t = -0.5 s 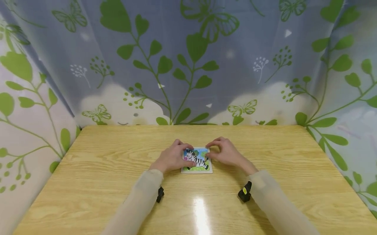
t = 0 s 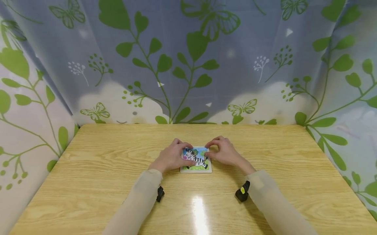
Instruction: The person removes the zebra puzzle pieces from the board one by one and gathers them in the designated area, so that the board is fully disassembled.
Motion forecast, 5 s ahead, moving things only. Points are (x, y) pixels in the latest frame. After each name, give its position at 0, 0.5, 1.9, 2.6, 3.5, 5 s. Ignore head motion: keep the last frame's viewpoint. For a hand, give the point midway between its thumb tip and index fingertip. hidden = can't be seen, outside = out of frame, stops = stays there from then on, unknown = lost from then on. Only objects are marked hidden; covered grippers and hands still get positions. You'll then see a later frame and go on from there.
blue sky and green tree puzzle piece: (203, 152) (203, 152) (203, 151) (224, 149) (233, 147) hidden
right hand: (204, 149) (205, 149) (206, 146) (225, 146) (233, 144) (212, 154)

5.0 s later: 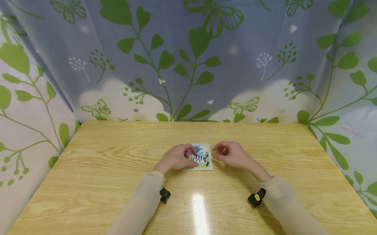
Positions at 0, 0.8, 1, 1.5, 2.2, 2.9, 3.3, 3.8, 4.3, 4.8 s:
zebra rump and sky puzzle piece: (204, 156) (204, 156) (204, 156) (204, 156) (204, 155) (204, 155) (203, 155) (204, 154) (213, 153) (227, 149)
right hand: (213, 152) (206, 155) (206, 155) (206, 155) (206, 155) (206, 154) (206, 153) (207, 151) (216, 149) (229, 146)

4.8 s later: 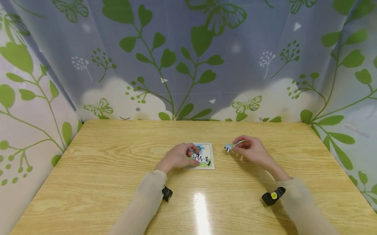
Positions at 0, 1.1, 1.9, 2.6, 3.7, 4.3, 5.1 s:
zebra rump and sky puzzle piece: (229, 148) (248, 144) (249, 144) hidden (249, 144) stops
right hand: (231, 145) (249, 141) (249, 141) (234, 146) (209, 157) stops

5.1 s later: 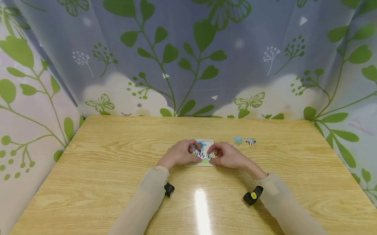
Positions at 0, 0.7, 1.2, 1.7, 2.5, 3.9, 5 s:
zebra hind leg puzzle piece: (209, 158) (209, 157) (211, 155) (220, 151) (245, 147) (264, 140) (263, 141)
left hand: (201, 154) (201, 153) (201, 154) (201, 154) (200, 154) (200, 154) (194, 143)
right hand: (208, 156) (209, 154) (212, 150) (220, 146) (244, 142) (261, 137) (239, 137)

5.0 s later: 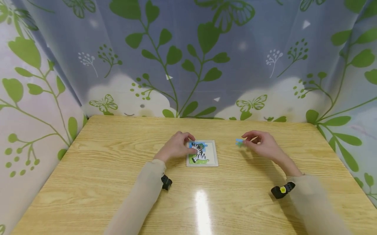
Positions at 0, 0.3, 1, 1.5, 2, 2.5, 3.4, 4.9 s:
zebra ear and sky puzzle piece: (200, 146) (200, 146) (200, 146) (200, 146) (200, 146) (200, 145) (200, 144) (231, 153)
left hand: (196, 144) (196, 145) (196, 146) (196, 146) (196, 146) (196, 147) (196, 146) (196, 155)
right hand: (241, 139) (226, 141) (209, 144) (207, 145) (206, 145) (206, 144) (205, 142) (234, 150)

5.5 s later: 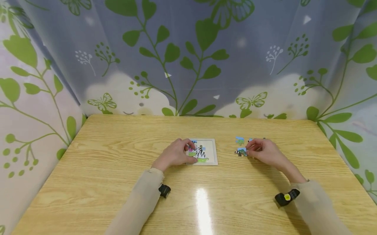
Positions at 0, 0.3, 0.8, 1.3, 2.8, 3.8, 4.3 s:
right hand: (243, 149) (243, 148) (231, 146) (211, 147) (201, 147) stops

